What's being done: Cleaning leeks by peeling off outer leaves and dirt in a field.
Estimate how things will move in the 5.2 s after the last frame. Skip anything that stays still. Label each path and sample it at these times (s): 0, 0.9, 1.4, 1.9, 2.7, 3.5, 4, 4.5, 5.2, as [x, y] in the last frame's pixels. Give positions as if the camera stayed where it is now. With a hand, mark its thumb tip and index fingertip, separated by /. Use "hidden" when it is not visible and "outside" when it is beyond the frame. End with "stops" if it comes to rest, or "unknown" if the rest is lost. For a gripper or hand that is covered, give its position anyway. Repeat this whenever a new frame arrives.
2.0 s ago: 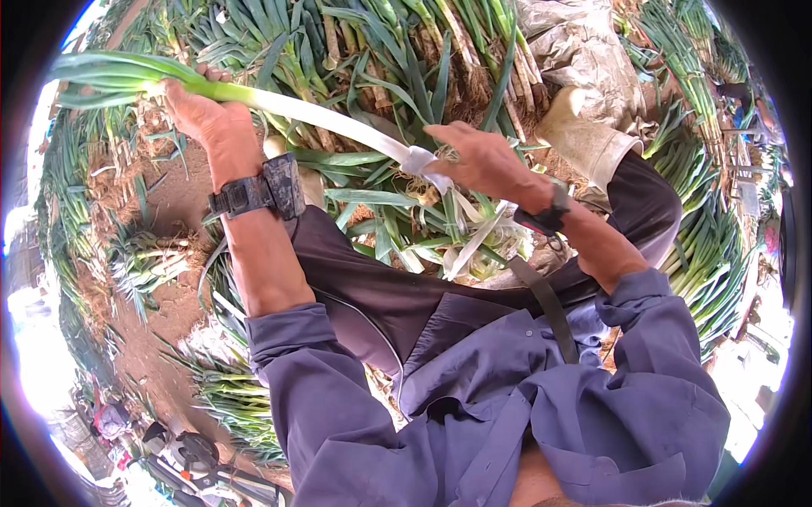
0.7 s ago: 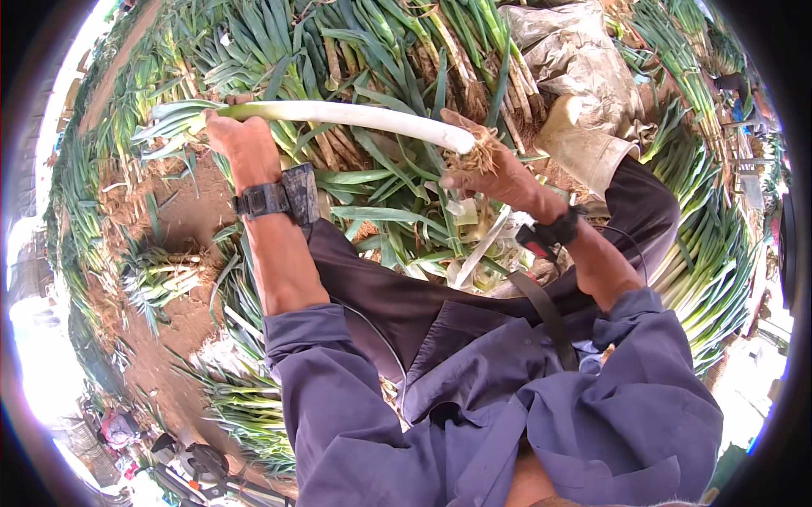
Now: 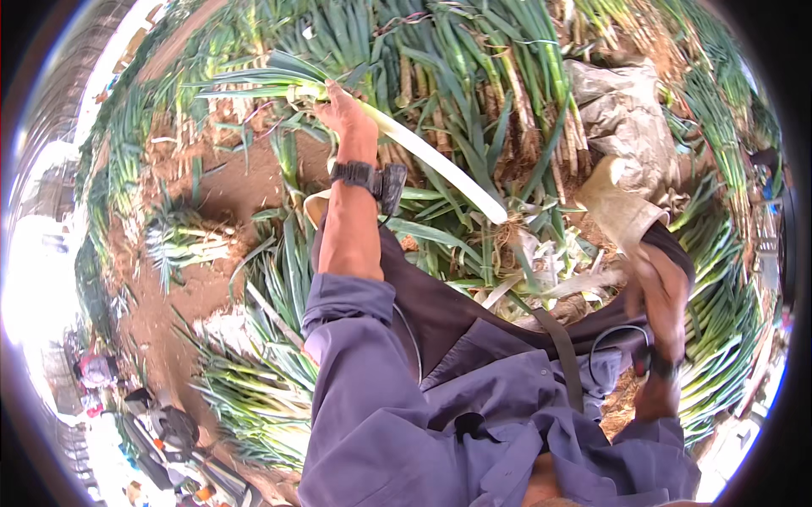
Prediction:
leek with long white stalk: [381, 124] [465, 116] [469, 137] [460, 117] [701, 173] hidden hidden hidden hidden
left hand: [328, 77]/[330, 84] [475, 97]/[471, 89] [461, 97]/[461, 90] [448, 68]/[445, 58] outside [435, 75]/[445, 79] [401, 117]/[415, 117] [436, 125]/[449, 129] [460, 147]/[471, 149]
right hand: [635, 267]/[625, 251] [460, 15]/[468, 23] [525, 106]/[535, 112] [513, 90]/[515, 101] [664, 265]/[672, 253] [698, 155]/[684, 134] [526, 129]/[533, 129] [526, 126]/[529, 124] [513, 129]/[523, 140]

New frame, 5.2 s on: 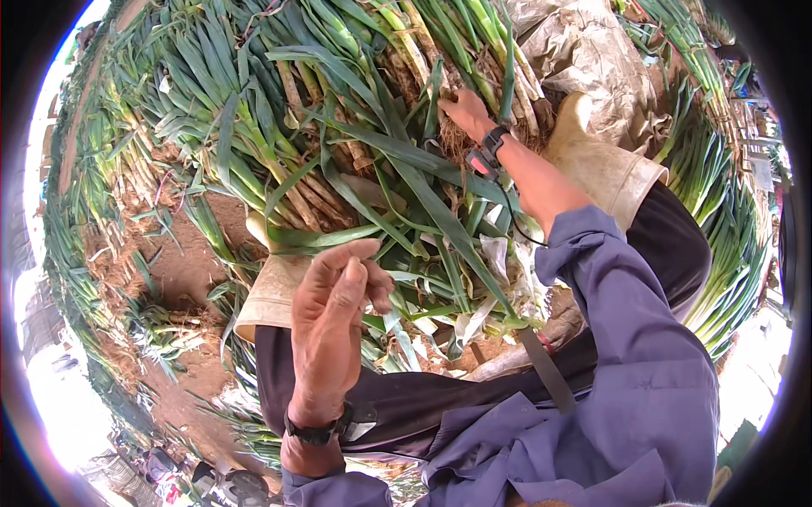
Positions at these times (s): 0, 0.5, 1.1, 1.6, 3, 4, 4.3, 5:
thick leek with long drooping leaves: [419, 48] [426, 78] [403, 129] [367, 183] [253, 242] [259, 207] [236, 223] [301, 208]
slender leek with green leaves: [400, 51] [409, 93] [426, 143] [460, 257] [408, 401] stops
left hand: [349, 267]/[370, 244] [389, 226]/[405, 211] [358, 155]/[367, 152] [271, 108]/[315, 84] [132, 263]/[148, 221] [130, 250]/[150, 201] [114, 302]/[125, 228] [161, 222]/[167, 179]
right hand: [436, 101]/[453, 106] [428, 167]/[443, 175] [414, 237]/[435, 223] [467, 325]/[470, 298] [336, 319]/[328, 292] [439, 204]/[456, 188] [534, 218]/[539, 203] [222, 245]/[224, 195]

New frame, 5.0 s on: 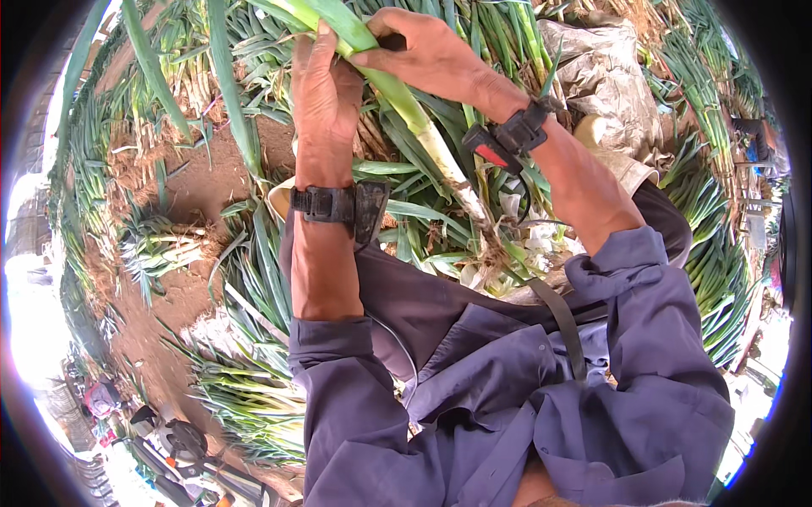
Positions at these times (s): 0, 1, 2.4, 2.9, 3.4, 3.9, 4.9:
thick leek with long drooping leaves: [393, 91] [323, 94] [320, 93] [338, 106] [347, 108] [319, 135] [305, 115]
left hand: [322, 28]/[325, 20] [265, 41]/[253, 46] [235, 53]/[245, 47] [218, 64]/[250, 46] [208, 68]/[254, 35] [157, 120]/[199, 85] [247, 105]/[244, 111]
right hand: [359, 59]/[370, 39] [523, 185]/[523, 162] [420, 163]/[425, 161] [428, 152]/[421, 146] [436, 162]/[452, 175] [503, 192]/[508, 189] [677, 192]/[679, 170]

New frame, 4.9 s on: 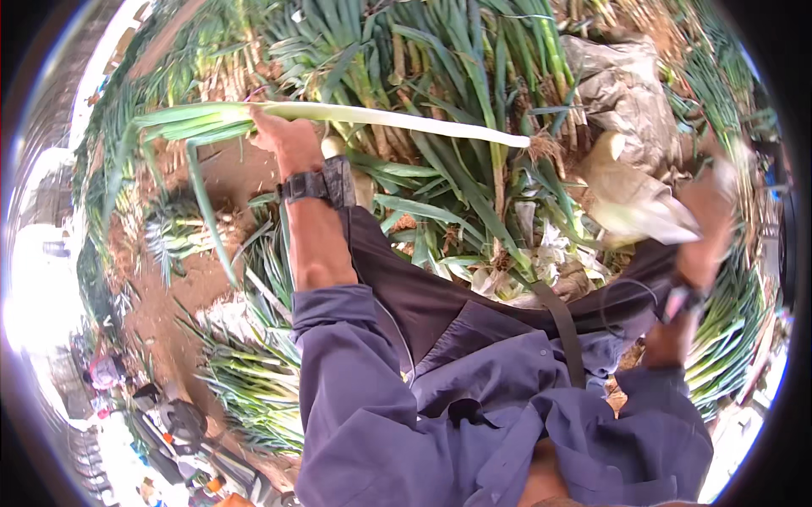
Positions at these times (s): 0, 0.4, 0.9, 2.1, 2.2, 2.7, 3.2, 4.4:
thick leek with long drooping leaves: [336, 114] [355, 96] [524, 98] hidden hidden hidden hidden hidden
slender leek with green leaves: [497, 158] [497, 158] [497, 158] [497, 158] [497, 158] [483, 128] [478, 94] [387, 88]
left hand: [282, 101]/[279, 107] [281, 85]/[286, 79] [327, 42]/[347, 32] [472, 94]/[462, 85] [455, 85]/[448, 79] [443, 89]/[443, 90] [452, 66]/[467, 73] [354, 59]/[316, 46]
right hand: [687, 204]/[689, 182] [517, 164]/[519, 129] [642, 230]/[661, 202] [732, 109]/[711, 101] [626, 57]/[602, 53] [481, 175]/[484, 177] [481, 159]/[491, 145] [473, 127]/[476, 98]

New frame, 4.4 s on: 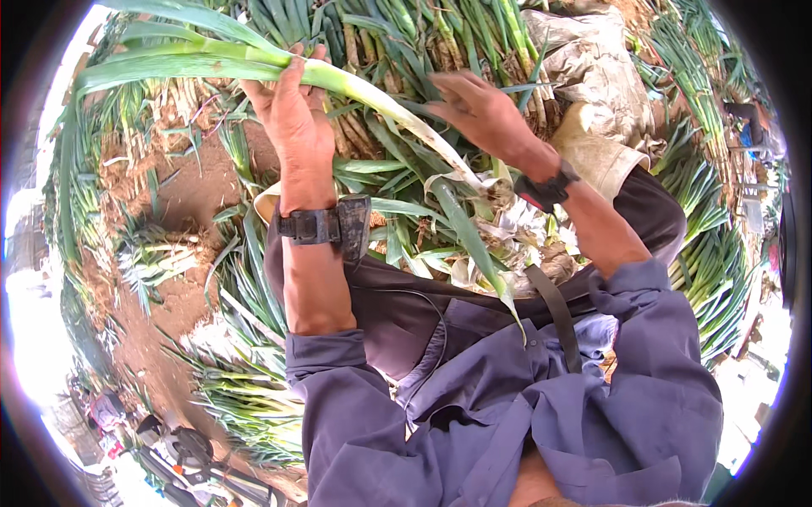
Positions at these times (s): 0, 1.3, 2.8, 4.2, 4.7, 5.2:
slender leek with green leaves: [340, 82] [318, 117] [292, 123] [360, 104] [303, 119] [338, 122]
left hand: [300, 55]/[259, 45] [197, 68]/[192, 60] [175, 100]/[197, 85] [195, 107]/[197, 108] [171, 117]/[191, 104] [246, 86]/[259, 83]
right hand: [438, 115]/[439, 83] [509, 187]/[505, 179] [425, 164]/[427, 158] [493, 173]/[473, 178] [486, 164]/[479, 135] [536, 217]/[542, 211]

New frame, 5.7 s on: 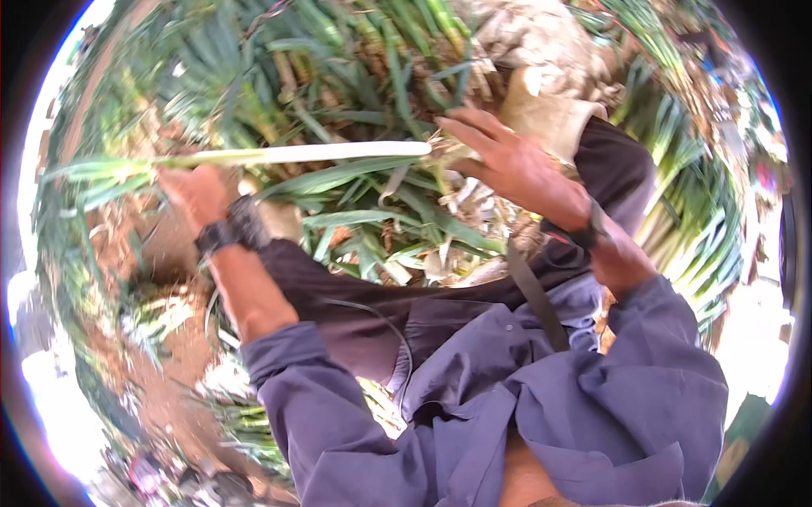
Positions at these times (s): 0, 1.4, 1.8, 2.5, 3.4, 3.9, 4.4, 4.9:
leek with dirty yellow-green stalk: hidden [449, 36] [449, 36] [430, 71] [309, 100] [294, 108] [287, 119] [279, 132]
left hand: [183, 160]/[182, 157] [276, 85]/[293, 79] [240, 112]/[258, 100] [277, 109]/[295, 102] [249, 81]/[270, 78] [241, 84]/[245, 78] [216, 98]/[218, 97] [210, 101]/[219, 89]
right hand: [455, 169]/[444, 132] [684, 69]/[672, 58] [456, 64]/[464, 69] [455, 120]/[466, 122] [451, 168]/[431, 138] [304, 121]/[312, 95] [369, 154]/[376, 149] [392, 119]/[389, 110]

